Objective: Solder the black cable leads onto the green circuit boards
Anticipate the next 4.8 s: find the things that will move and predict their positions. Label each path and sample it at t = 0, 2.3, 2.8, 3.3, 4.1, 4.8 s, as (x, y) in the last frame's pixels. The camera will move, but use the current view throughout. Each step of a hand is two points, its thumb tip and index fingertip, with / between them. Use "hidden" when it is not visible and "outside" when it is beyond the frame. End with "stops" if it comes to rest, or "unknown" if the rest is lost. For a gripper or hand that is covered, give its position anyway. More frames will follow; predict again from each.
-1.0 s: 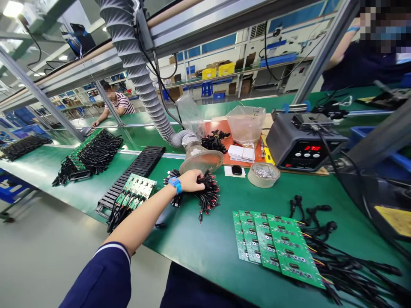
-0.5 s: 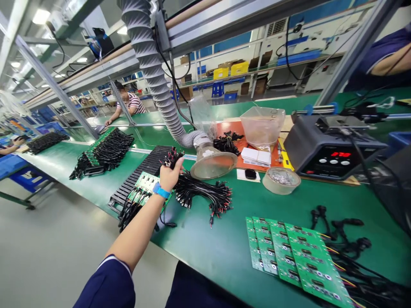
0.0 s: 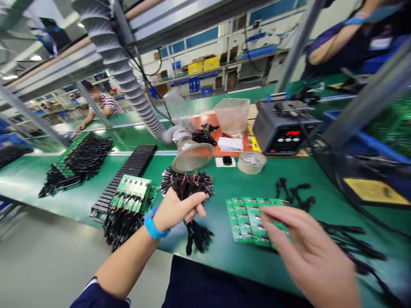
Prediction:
bunch of black cables with red leads: (191, 210) (208, 212) (210, 212) stops
black soldering iron: hidden hidden (305, 252) (298, 254) (294, 254) (293, 252)
left hand: (206, 193)/(203, 209) (231, 211)/(227, 211) (231, 212)/(230, 205) (230, 211)/(229, 204) (231, 212)/(229, 207) (231, 212)/(228, 208)

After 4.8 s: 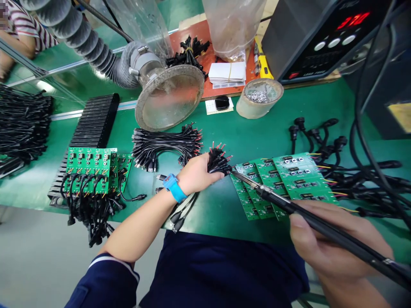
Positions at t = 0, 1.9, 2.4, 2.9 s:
bunch of black cables with red leads: (200, 180) (198, 187) stops
black soldering iron: (312, 222) hidden hidden (324, 246)
left hand: (223, 175)/(220, 170) (226, 182)/(224, 183) stops

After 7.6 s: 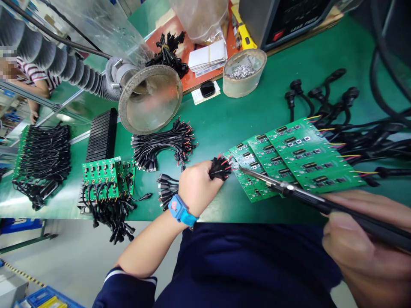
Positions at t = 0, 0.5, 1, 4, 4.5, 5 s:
bunch of black cables with red leads: (199, 180) (193, 179) (197, 195) (196, 193) (205, 199) (207, 199)
black soldering iron: hidden hidden (351, 228) (362, 219) (350, 227) (338, 235)
left hand: (221, 172)/(217, 178) (218, 166)/(214, 174) (220, 188)/(226, 183) (215, 188)/(225, 176) (227, 195)/(235, 187) (228, 193)/(236, 186)

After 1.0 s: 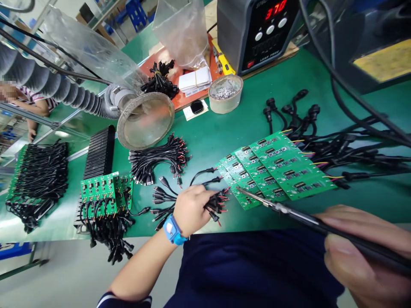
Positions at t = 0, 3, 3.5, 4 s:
bunch of black cables with red leads: (194, 207) (192, 205) (201, 211) (203, 210)
black soldering iron: (329, 231) (336, 222) (328, 231) (321, 238)
left hand: (215, 199)/(220, 194) (210, 199)/(217, 188) (222, 205)/(229, 197) (222, 203)/(229, 196)
right hand: (315, 230)/(315, 220) (340, 219)/(338, 212) unknown

